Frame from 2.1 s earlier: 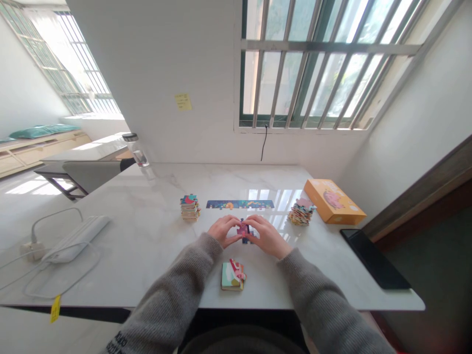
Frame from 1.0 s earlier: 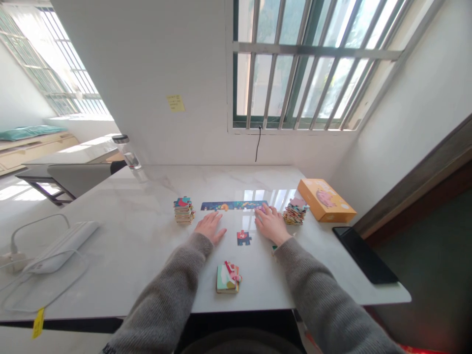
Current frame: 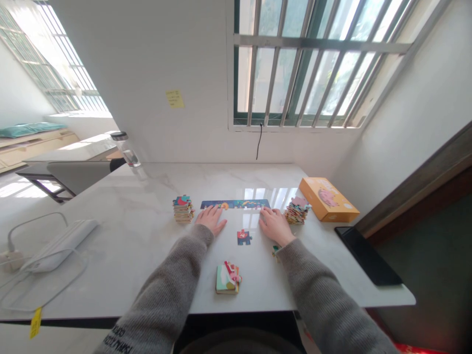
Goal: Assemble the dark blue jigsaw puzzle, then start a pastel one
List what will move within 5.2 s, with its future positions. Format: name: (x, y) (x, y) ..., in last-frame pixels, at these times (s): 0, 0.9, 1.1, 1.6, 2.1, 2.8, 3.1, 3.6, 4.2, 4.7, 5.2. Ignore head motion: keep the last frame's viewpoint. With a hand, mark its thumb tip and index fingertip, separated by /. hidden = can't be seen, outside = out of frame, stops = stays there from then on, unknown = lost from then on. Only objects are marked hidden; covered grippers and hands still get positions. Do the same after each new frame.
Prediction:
dark blue puzzle piece with red flower: (243, 237) (243, 237) (243, 237) (243, 237) (243, 237) (243, 237) (244, 237) (250, 227) (242, 225) stops
red, teal and blue puzzle piece: (181, 200) (181, 200) (181, 200) (180, 201) (213, 212) (229, 227) (228, 227) (232, 232) (234, 238) (245, 243) (247, 245)
left hand: (224, 220)/(223, 209) (194, 207)/(199, 205) (180, 206)/(184, 199) (180, 206)/(182, 202) (211, 218)/(214, 211) (229, 233)/(229, 228) (229, 233)/(230, 228) (227, 237)/(232, 233) (226, 228)/(237, 224) (229, 230)/(240, 226) (235, 234)/(244, 227)
right hand: (262, 220)/(261, 212) (259, 220)/(259, 210) (259, 220)/(259, 210) (259, 220)/(259, 210) (259, 220)/(259, 211) (257, 222)/(254, 210) (241, 238)/(243, 231) (248, 229)/(253, 223) (240, 237)/(237, 232) (242, 253)/(250, 241) (251, 250)/(249, 240)

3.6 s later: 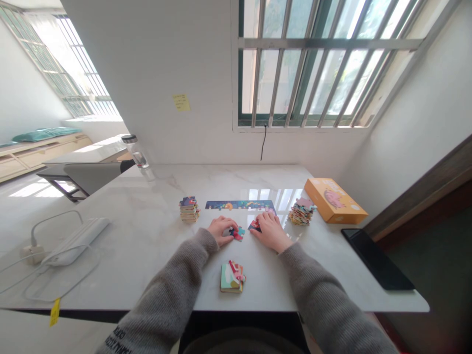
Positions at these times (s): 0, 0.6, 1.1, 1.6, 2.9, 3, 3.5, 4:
dark blue puzzle piece with red flower: (254, 227) (247, 225) stops
red, teal and blue puzzle piece: (236, 232) (238, 238) (249, 243) (251, 245) (248, 237) (248, 236) (244, 238) (244, 235)
teal leaf corner puzzle piece: hidden hidden hidden hidden hidden hidden (193, 253) (228, 243)
left hand: (232, 237)/(236, 233) (231, 229)/(242, 224) (233, 230)/(244, 227) (239, 234)/(248, 227) (236, 231)/(241, 224) (231, 228)/(236, 223) (187, 257)/(192, 246) (224, 250)/(227, 242)
right hand: (252, 230)/(257, 224) (244, 237)/(241, 232) (246, 253)/(254, 241) (255, 250)/(254, 240) (253, 244)/(249, 227) (253, 244)/(249, 227) (248, 245)/(245, 229) (248, 241)/(246, 226)

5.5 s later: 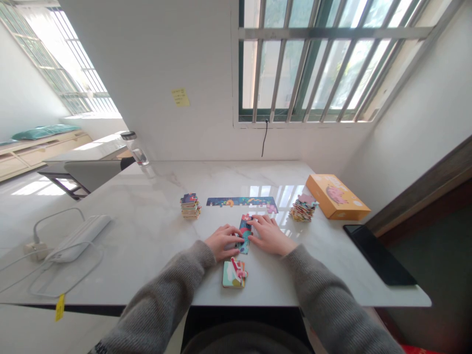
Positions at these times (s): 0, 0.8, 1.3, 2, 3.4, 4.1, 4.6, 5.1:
dark blue puzzle piece with red flower: (246, 220) (237, 221) (225, 221) (211, 225) hidden (215, 225) (222, 228) (225, 229)
red, teal and blue puzzle piece: (245, 233) (235, 235) (224, 234) (209, 243) (209, 243) (211, 244) hidden hidden
teal leaf corner puzzle piece: (243, 247) (234, 247) (224, 246) (208, 254) (208, 254) (209, 254) hidden hidden
navy and purple puzzle piece with red patch: (189, 198) (189, 198) (189, 198) (189, 198) (226, 223) (246, 225) (247, 230) (251, 229)
left hand: (239, 252)/(245, 243) (234, 255)/(240, 228) (224, 254)/(232, 231) (194, 219)/(199, 215) (217, 231)/(227, 221) (217, 227)/(219, 220) (222, 234)/(227, 225) (226, 233)/(230, 228)
right hand: (250, 237)/(247, 223) (244, 238)/(239, 226) (249, 233)/(244, 223) (250, 234)/(244, 224) (246, 228)/(238, 217) (250, 222)/(249, 222) (255, 227)/(250, 228) (255, 237)/(247, 220)

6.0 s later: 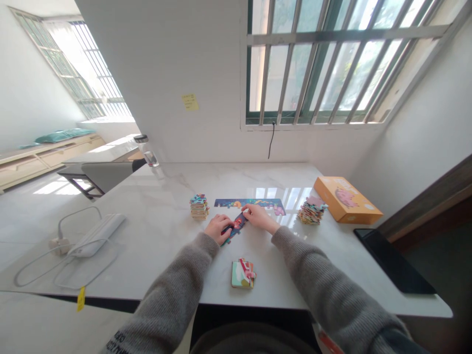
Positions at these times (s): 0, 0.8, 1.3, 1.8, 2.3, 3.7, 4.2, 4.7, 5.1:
dark blue puzzle piece with red flower: (233, 229) (234, 230) (233, 228) (230, 229) (216, 225) (214, 222) (215, 222) hidden hidden
red, teal and blue puzzle piece: hidden hidden (225, 236) (221, 239) (212, 237) (212, 234) (213, 234) hidden hidden
navy and purple puzzle piece with red patch: (240, 220) (241, 220) (241, 220) (237, 220) (218, 214) stops
left hand: (230, 229)/(234, 227) (233, 234)/(240, 221) (230, 231)/(234, 221) (208, 256)/(217, 244) (207, 256)/(214, 240) (209, 250)/(214, 236) (211, 251)/(215, 234) (226, 233)/(222, 217) (229, 232)/(222, 215)
right hand: (245, 213)/(241, 211) (249, 230)/(240, 224) (254, 223)/(249, 215) (246, 219)/(243, 219) (225, 213)/(222, 209) (220, 211)/(217, 205) (220, 212)/(217, 206) (224, 211)/(217, 205) (224, 212)/(217, 206)

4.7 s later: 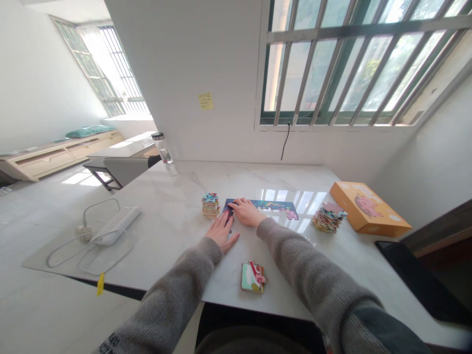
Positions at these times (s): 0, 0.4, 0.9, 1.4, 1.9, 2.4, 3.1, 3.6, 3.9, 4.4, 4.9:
teal leaf puzzle piece with dark purple patch: (209, 198) (209, 198) (209, 198) (209, 198) (209, 198) (209, 198) (209, 198) (209, 198) (209, 197) (210, 195) (251, 224)
left hand: (237, 233)/(232, 216) (240, 233)/(233, 215) (241, 233)/(233, 215) (225, 242)/(224, 227) (215, 248)/(218, 233) (213, 243)/(217, 233) (206, 234)/(209, 226) (206, 202)/(211, 195) (207, 202)/(211, 199) (209, 200)/(211, 196) (249, 231)/(250, 226)
right hand: (235, 211)/(228, 205) (235, 212)/(228, 205) (235, 215)/(228, 206) (234, 216)/(229, 206) (236, 210)/(233, 205) (240, 216)/(235, 207) (266, 239)/(259, 233) (267, 242)/(258, 232) (268, 242)/(259, 232) (268, 242)/(259, 232) (268, 236)/(260, 221)

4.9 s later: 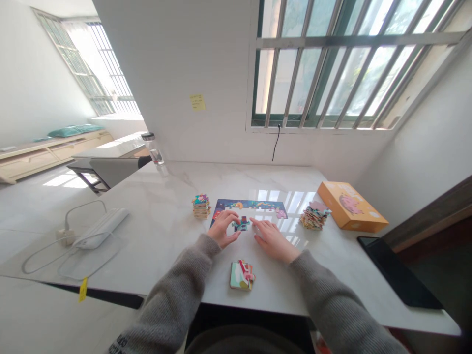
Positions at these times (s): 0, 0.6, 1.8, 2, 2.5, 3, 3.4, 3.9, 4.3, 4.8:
teal leaf puzzle piece with dark purple patch: (241, 224) (250, 228) (252, 231) (252, 234) (246, 230) (243, 238) (225, 242) (225, 245) stops
left hand: (239, 231)/(240, 225) (244, 235)/(247, 228) (247, 240)/(247, 231) (244, 239)/(250, 226) (244, 236)/(242, 230) (213, 230)/(218, 231) (204, 244)/(212, 246) (207, 245)/(215, 244) (207, 247)/(216, 244) (199, 217)/(204, 213)
right hand: (257, 235)/(250, 220) (253, 225)/(250, 219) (254, 224)/(254, 214) (252, 226)/(250, 217) (250, 237)/(248, 228) (245, 245)/(242, 237) (228, 248)/(225, 240) (227, 255)/(222, 245) (227, 255)/(220, 246) (235, 243)/(228, 238)

